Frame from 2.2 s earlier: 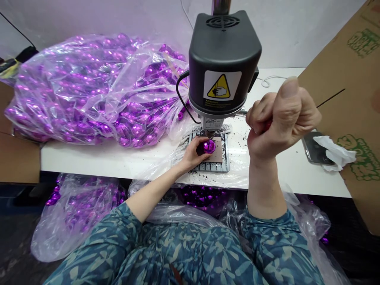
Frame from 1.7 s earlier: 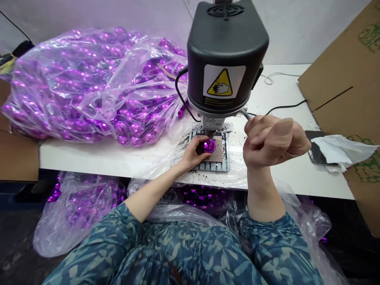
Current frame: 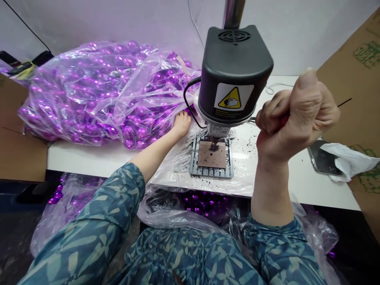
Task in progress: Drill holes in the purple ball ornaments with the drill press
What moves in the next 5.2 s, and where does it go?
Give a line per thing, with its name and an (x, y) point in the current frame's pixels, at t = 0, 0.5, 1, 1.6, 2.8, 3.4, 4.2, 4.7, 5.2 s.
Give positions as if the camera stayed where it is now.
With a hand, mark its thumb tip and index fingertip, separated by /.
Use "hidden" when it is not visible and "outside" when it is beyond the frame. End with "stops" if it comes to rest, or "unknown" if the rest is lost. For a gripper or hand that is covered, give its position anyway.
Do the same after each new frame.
drill press feed lever with red knob: (256, 120) (257, 121) (258, 124) (259, 124) (254, 127) (253, 130) (259, 118) stops
purple ball ornament: hidden (192, 138) (201, 146) (210, 148) (213, 151) (213, 151) (204, 196) hidden hidden
right hand: (313, 68)/(276, 120) (311, 74)/(276, 123) (313, 80)/(277, 124) (315, 85)/(275, 129) (281, 136)/(259, 152) (264, 148)/(256, 160) (317, 54)/(276, 107) (306, 64)/(274, 112) (310, 68)/(273, 116)

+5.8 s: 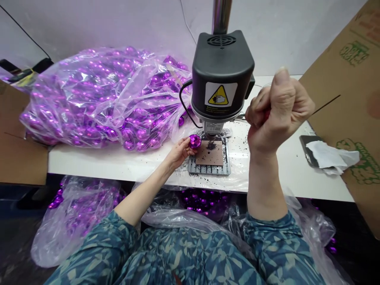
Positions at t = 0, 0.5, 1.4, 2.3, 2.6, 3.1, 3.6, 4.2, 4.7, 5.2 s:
drill press feed lever with red knob: (245, 117) (246, 118) (244, 120) (242, 127) (246, 117) stops
purple ball ornament: (195, 142) (203, 146) (210, 150) (210, 150) (205, 155) hidden hidden hidden hidden hidden
purple ball ornament: hidden hidden hidden hidden hidden hidden (186, 117) (196, 147) (205, 148) (210, 149)
left hand: (193, 137)/(193, 139) (204, 145)/(201, 140) (212, 155)/(207, 144) (212, 155)/(208, 144) (210, 161)/(204, 152) (192, 141)/(196, 138) (193, 122)/(192, 116) (197, 146)/(195, 139) (208, 153)/(206, 142) (213, 156)/(208, 144)
right hand: (282, 72)/(257, 111) (284, 73)/(259, 114) (270, 109)/(253, 139) (248, 140)/(247, 156) (274, 79)/(257, 120) (279, 82)/(258, 120) (276, 91)/(258, 125) (276, 91)/(258, 127) (275, 98)/(255, 129) (273, 101)/(254, 132)

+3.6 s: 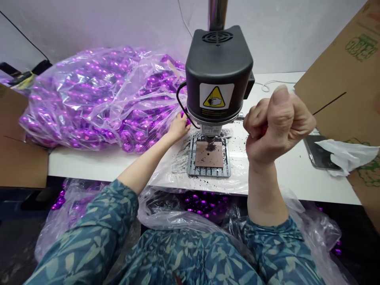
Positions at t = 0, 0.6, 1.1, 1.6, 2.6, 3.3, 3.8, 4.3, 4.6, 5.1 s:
drill press feed lever with red knob: (243, 120) (242, 121) (243, 122) (242, 122) (242, 127) (243, 120) (241, 118) (243, 119) stops
purple ball ornament: (185, 118) (195, 149) (205, 150) (209, 151) (209, 152) (202, 190) hidden hidden hidden hidden
purple ball ornament: hidden hidden hidden hidden hidden hidden hidden hidden (196, 147) (207, 150)
left hand: (192, 123)/(191, 117) (196, 148)/(194, 140) (208, 155)/(205, 143) (212, 158)/(207, 145) (212, 158)/(207, 145) (209, 197)/(202, 182) unknown
right hand: (277, 93)/(258, 129) (277, 92)/(257, 130) (276, 99)/(254, 132) (274, 103)/(253, 136) (249, 145)/(245, 159) (280, 70)/(258, 113) (282, 77)/(258, 122) (284, 82)/(259, 125) (281, 80)/(258, 125) (285, 85)/(258, 124)

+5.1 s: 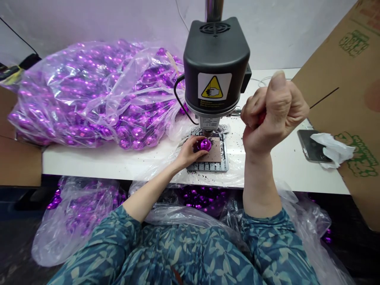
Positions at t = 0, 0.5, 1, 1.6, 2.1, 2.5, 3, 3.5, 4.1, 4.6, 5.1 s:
drill press feed lever with red knob: (241, 112) (239, 113) (239, 116) (239, 120) (242, 106) (240, 102) (241, 95) (240, 100) (241, 104) (241, 107) (242, 107)
purple ball ornament: hidden hidden hidden hidden hidden hidden hidden hidden (196, 142) (200, 142) (207, 144)
left hand: (207, 151)/(204, 139) (210, 153)/(208, 141) (210, 154)/(205, 141) (210, 153)/(205, 141) (210, 153)/(204, 141) (202, 202)/(200, 189) unknown
right hand: (281, 73)/(255, 115) (271, 94)/(254, 130) (265, 117)/(246, 138) (246, 135)/(242, 150) (282, 10)/(258, 83) (273, 24)/(258, 79) (280, 29)/(256, 81) (276, 26)/(258, 82) (296, 11)/(258, 85) (287, 27)/(259, 90) (296, 28)/(257, 94)

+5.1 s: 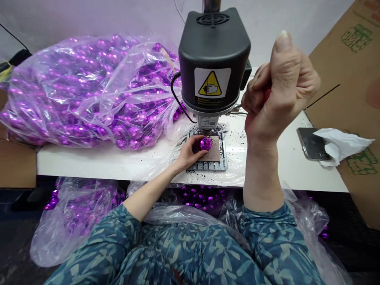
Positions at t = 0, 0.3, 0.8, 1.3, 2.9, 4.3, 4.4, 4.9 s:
drill press feed lever with red knob: (242, 105) (241, 106) (237, 114) (236, 116) (238, 104) (238, 109) stops
right hand: (303, 15)/(258, 91) (310, 12)/(259, 93) (266, 102)/(252, 137) (250, 131)/(246, 146) (278, 43)/(257, 98) (292, 59)/(255, 106) (292, 60)/(256, 106) (281, 62)/(255, 107)

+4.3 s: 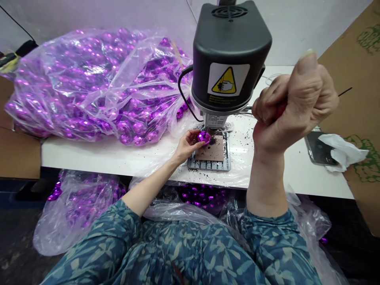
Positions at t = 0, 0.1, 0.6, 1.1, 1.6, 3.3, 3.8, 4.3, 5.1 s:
purple ball ornament: (204, 138) (205, 139) (208, 142) (211, 144) (210, 144) hidden hidden hidden hidden
purple ball ornament: hidden hidden hidden hidden hidden hidden hidden (191, 140) (199, 139)
left hand: (205, 142)/(200, 132) (207, 144)/(202, 133) (210, 149)/(206, 136) (214, 151)/(208, 139) (214, 152)/(208, 139) (191, 137)/(196, 134) unknown
right hand: (325, 56)/(271, 106) (325, 57)/(271, 106) (308, 60)/(271, 107) (316, 60)/(270, 110) (294, 94)/(266, 132) (305, 49)/(276, 105) (307, 53)/(277, 109) (309, 58)/(275, 111) (301, 73)/(269, 116)

